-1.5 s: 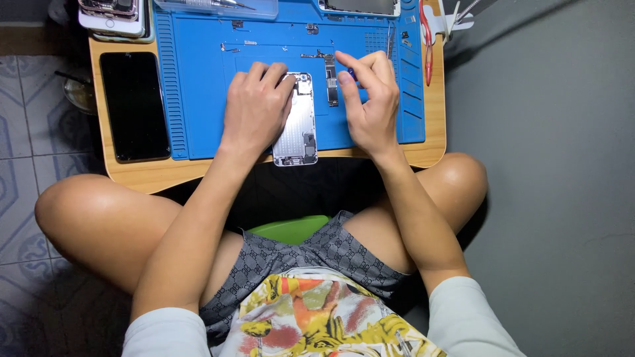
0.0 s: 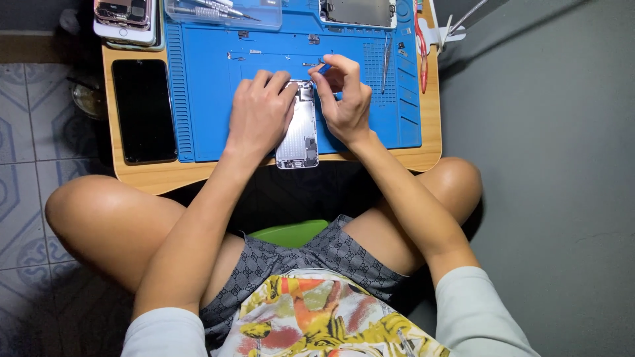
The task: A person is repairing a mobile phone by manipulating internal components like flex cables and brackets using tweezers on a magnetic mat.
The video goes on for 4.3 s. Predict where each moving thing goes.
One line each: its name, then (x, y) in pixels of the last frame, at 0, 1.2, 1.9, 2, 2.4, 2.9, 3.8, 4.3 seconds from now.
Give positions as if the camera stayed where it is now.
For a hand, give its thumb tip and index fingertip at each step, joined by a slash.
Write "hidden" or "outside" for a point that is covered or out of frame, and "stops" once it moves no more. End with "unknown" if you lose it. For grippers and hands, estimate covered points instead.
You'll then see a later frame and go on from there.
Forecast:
small blue precision screwdriver: (321, 70) (310, 70) (306, 74) stops
right hand: (315, 75)/(326, 59) (305, 77)/(314, 60) (301, 76)/(304, 65) (304, 72)/(301, 65) (305, 72)/(310, 71) (301, 78)/(301, 76) (300, 74)/(304, 65) (301, 73)/(305, 68)

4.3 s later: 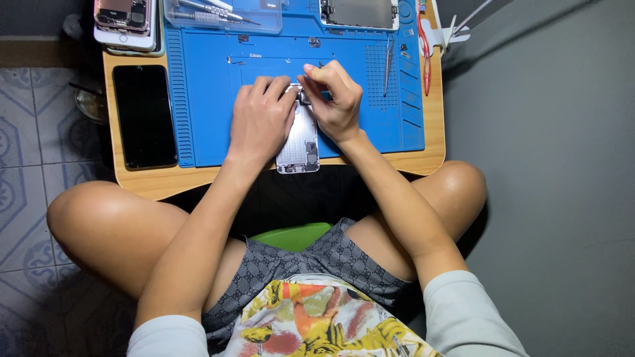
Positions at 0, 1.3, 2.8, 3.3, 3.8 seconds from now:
small blue precision screwdriver: (306, 80) (314, 100) stops
right hand: (302, 78)/(305, 72) (311, 99)/(303, 88) stops

